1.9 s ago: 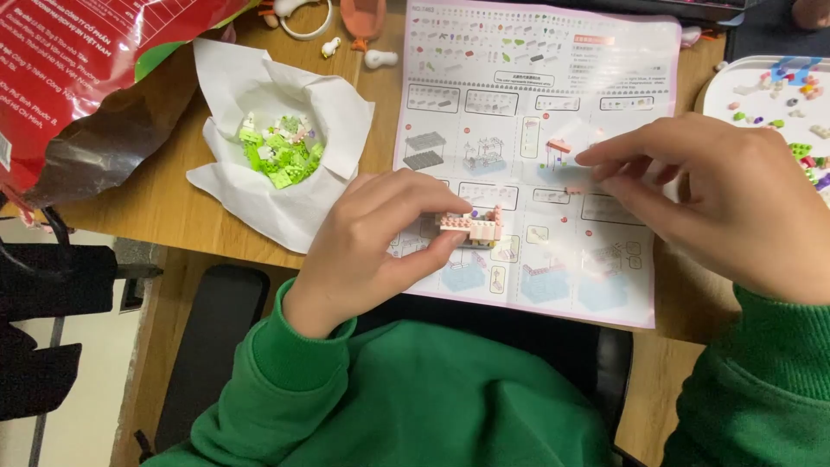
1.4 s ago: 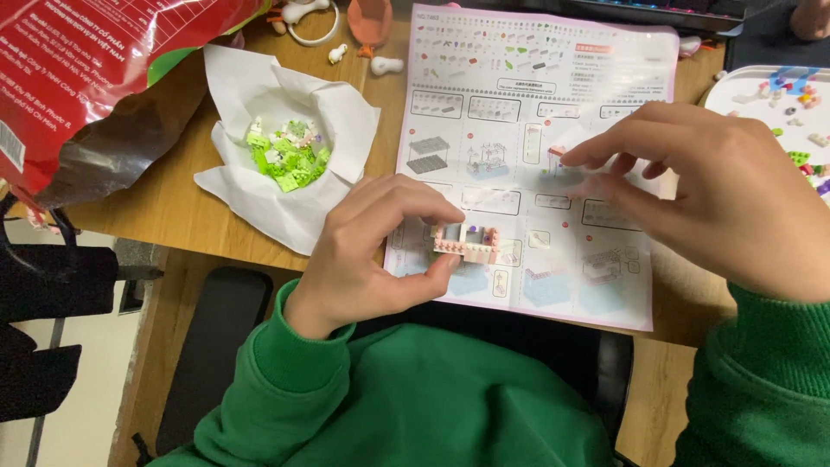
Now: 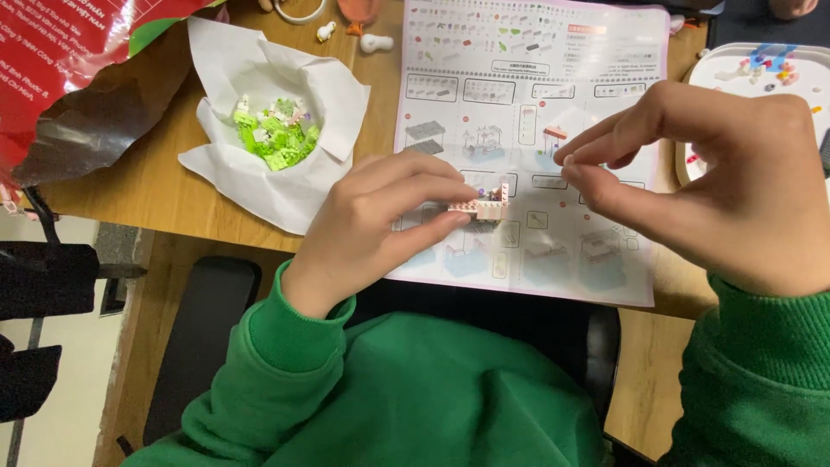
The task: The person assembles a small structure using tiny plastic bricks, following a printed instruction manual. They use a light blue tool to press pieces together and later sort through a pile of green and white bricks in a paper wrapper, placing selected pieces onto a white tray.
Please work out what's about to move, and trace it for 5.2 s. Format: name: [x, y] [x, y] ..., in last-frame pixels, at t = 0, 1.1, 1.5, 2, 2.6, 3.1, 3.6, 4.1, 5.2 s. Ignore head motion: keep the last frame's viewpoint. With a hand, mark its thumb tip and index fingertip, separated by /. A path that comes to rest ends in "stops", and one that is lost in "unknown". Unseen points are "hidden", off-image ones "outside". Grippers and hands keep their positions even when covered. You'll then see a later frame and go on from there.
tiny pale pink brick: hidden [577, 140] [517, 177] [485, 198] [488, 196] [483, 197] [480, 201] hidden hidden
left hand: [465, 217]/[472, 195] [457, 208]/[465, 174] [461, 212]/[470, 196] [462, 215]/[463, 195] [462, 214]/[461, 194] [460, 213]/[460, 201] [460, 217]/[460, 205] [460, 216]/[482, 184] [462, 205]/[479, 192]
right hand: [568, 174]/[600, 172] [578, 158]/[582, 118] [524, 186]/[524, 162] [492, 212]/[481, 177] [499, 208]/[489, 181] [495, 209]/[487, 183] [495, 207]/[488, 184] [561, 185]/[555, 164] [599, 173]/[584, 161]

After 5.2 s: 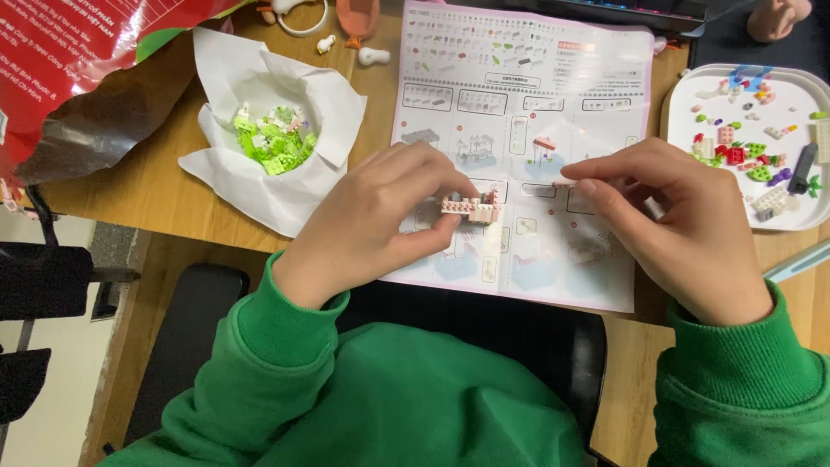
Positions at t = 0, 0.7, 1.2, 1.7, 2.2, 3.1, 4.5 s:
tiny pale pink brick: hidden hidden [538, 148] [532, 165] [494, 200] [474, 201] hidden
left hand: [452, 213]/[468, 200] [459, 218]/[468, 203] [459, 215]/[471, 202] [459, 216]/[470, 203] [459, 215]/[469, 204] [459, 217]/[465, 205] [467, 230]/[478, 212]
right hand: [583, 184]/[570, 173] [595, 173]/[583, 159] [551, 149]/[558, 147] [548, 175]/[549, 170] [506, 212]/[505, 187] [490, 201]/[486, 193] [534, 245]/[533, 218]

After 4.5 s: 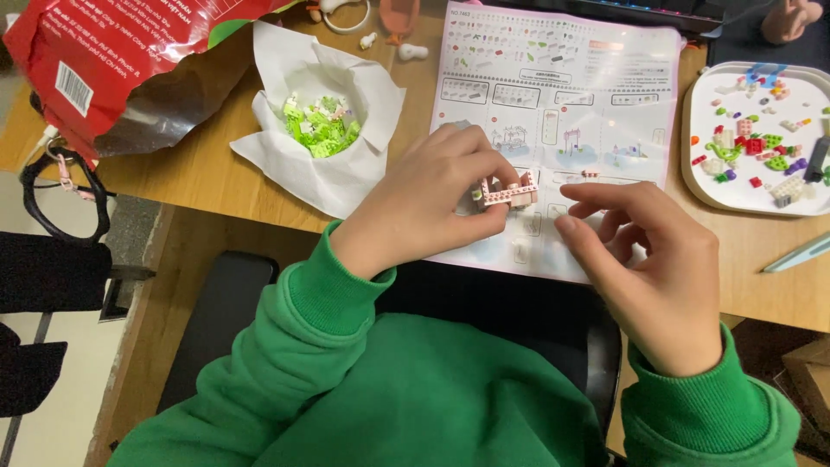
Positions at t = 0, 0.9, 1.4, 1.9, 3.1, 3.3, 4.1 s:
small pink and white brick model: [508, 193] [582, 162] [563, 139] [561, 142] [514, 109] [516, 114] [528, 189]
left hand: [502, 207]/[511, 191] [573, 181]/[586, 157] [537, 170]/[546, 147] [530, 173]/[535, 151] [482, 104]/[514, 93] [486, 104]/[521, 100] [542, 185]/[535, 205]
right hand: [566, 220]/[566, 195] [584, 206]/[625, 170] [554, 174]/[579, 154] [547, 183]/[570, 161] [552, 170]/[573, 139] [560, 170]/[574, 141] [545, 202]/[538, 167]

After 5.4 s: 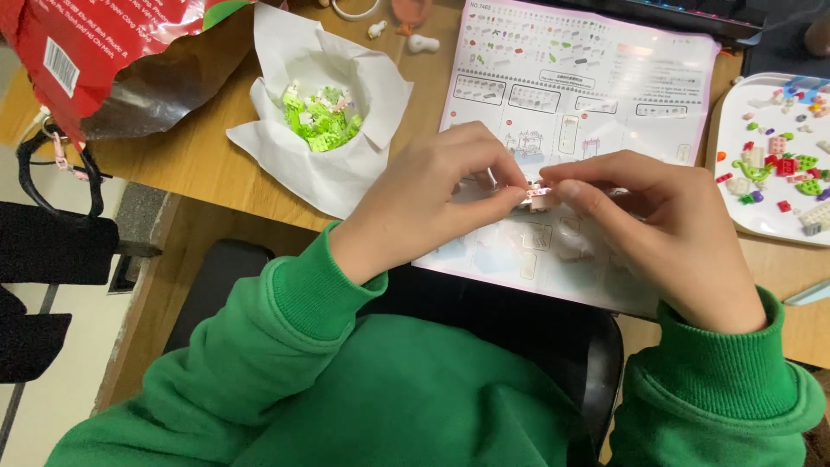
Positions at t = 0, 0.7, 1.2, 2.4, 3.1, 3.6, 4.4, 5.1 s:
small pink and white brick model: [538, 196] [538, 197] [545, 177] [562, 137] [552, 144] [516, 158] [527, 143] [527, 143]
light blue tweezers: [808, 294] [808, 294] [808, 294] [796, 283] [630, 232] [649, 235] [753, 171] [707, 172]
left hand: [521, 194]/[517, 197] [519, 200]/[509, 196] [529, 177]/[529, 154] [549, 162]/[554, 126] [541, 162]/[530, 129] [482, 181]/[501, 157] [485, 168]/[485, 118] [484, 175]/[487, 122]
right hand: [566, 188]/[547, 180] [561, 181]/[563, 183] [569, 204]/[587, 152] outside [645, 216]/[638, 209] [630, 230]/[650, 155] [707, 167]/[669, 157] [724, 146]/[642, 148]

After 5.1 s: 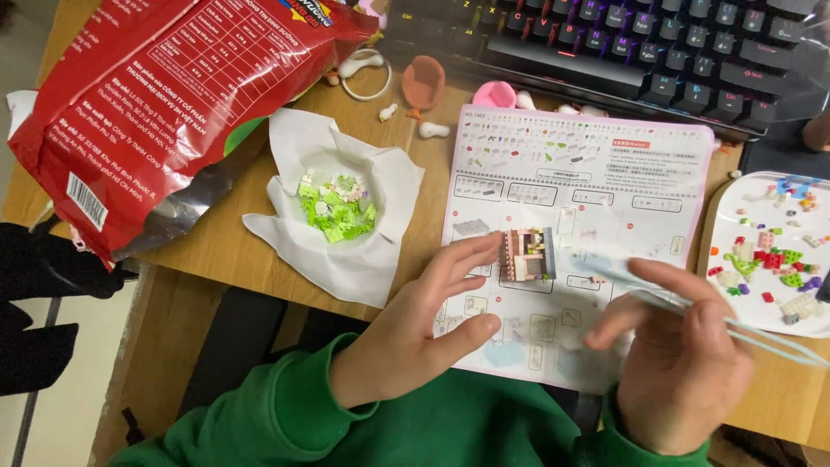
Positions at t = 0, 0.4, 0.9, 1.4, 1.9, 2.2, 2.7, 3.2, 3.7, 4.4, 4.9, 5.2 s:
light blue tweezers: [694, 309] [610, 293] [573, 284] [564, 289] [559, 292] [575, 288] [577, 289] [573, 289] [574, 292] [576, 291] [570, 293] [567, 292]
left hand: [494, 321]/[495, 241] [493, 327]/[496, 243] [497, 319]/[499, 239] [504, 327]/[502, 242] [508, 336]/[504, 243] [512, 333]/[507, 237] [527, 344]/[513, 233] [527, 349]/[511, 241] [525, 355]/[511, 245] [529, 350]/[511, 243] [530, 355]/[525, 252] [520, 351]/[524, 249]
right hand: [710, 303]/[638, 264] [599, 285]/[612, 276] [562, 277]/[569, 264] [553, 278]/[555, 273] [549, 283]/[551, 276] [565, 277]/[571, 270] [567, 277]/[572, 271] [563, 278]/[567, 269] [565, 281]/[569, 272] [567, 280]/[572, 273] [560, 280]/[565, 277] [558, 280]/[564, 274]

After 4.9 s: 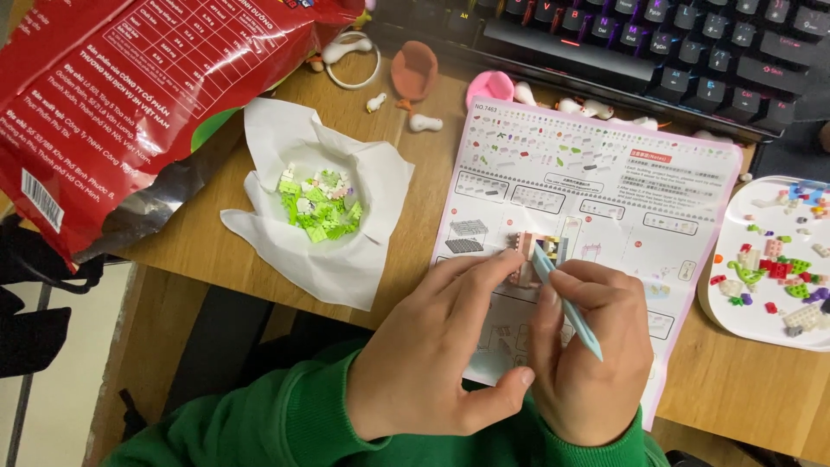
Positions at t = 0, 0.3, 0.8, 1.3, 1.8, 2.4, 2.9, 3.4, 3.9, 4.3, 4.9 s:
small pink and white brick model: [538, 258] [538, 258] [538, 258] [538, 258] [539, 268] [570, 291] [545, 289] [533, 286] [552, 290] [567, 307] [565, 304]
light blue tweezers: [568, 304] [565, 302] [578, 302] [576, 302] [602, 299] [647, 321] [569, 320] [572, 315] [622, 319] [630, 315] [749, 357]
printed instruction sheet: [578, 256] [578, 256] [578, 256] [578, 256] [578, 256] [578, 256] [578, 256] [578, 256] [578, 277] [575, 289] [585, 308]
left hand: [523, 371]/[522, 260] [512, 366]/[521, 258] [501, 325]/[503, 240] [501, 321]/[511, 255] [501, 289]/[545, 235] [548, 295]/[551, 274] [540, 287]/[534, 272] [530, 309]/[540, 269] [530, 303]/[536, 266] [538, 319]/[548, 275] [534, 310]/[555, 258]
right hand: [558, 288]/[563, 285] [556, 289]/[562, 282] [565, 289]/[573, 281] [565, 289]/[571, 282] [590, 297]/[589, 279] [633, 329]/[596, 297] [555, 300]/[559, 287] [554, 293]/[560, 280] [548, 323]/[594, 262] [547, 321]/[584, 271] [713, 335]/[653, 307]

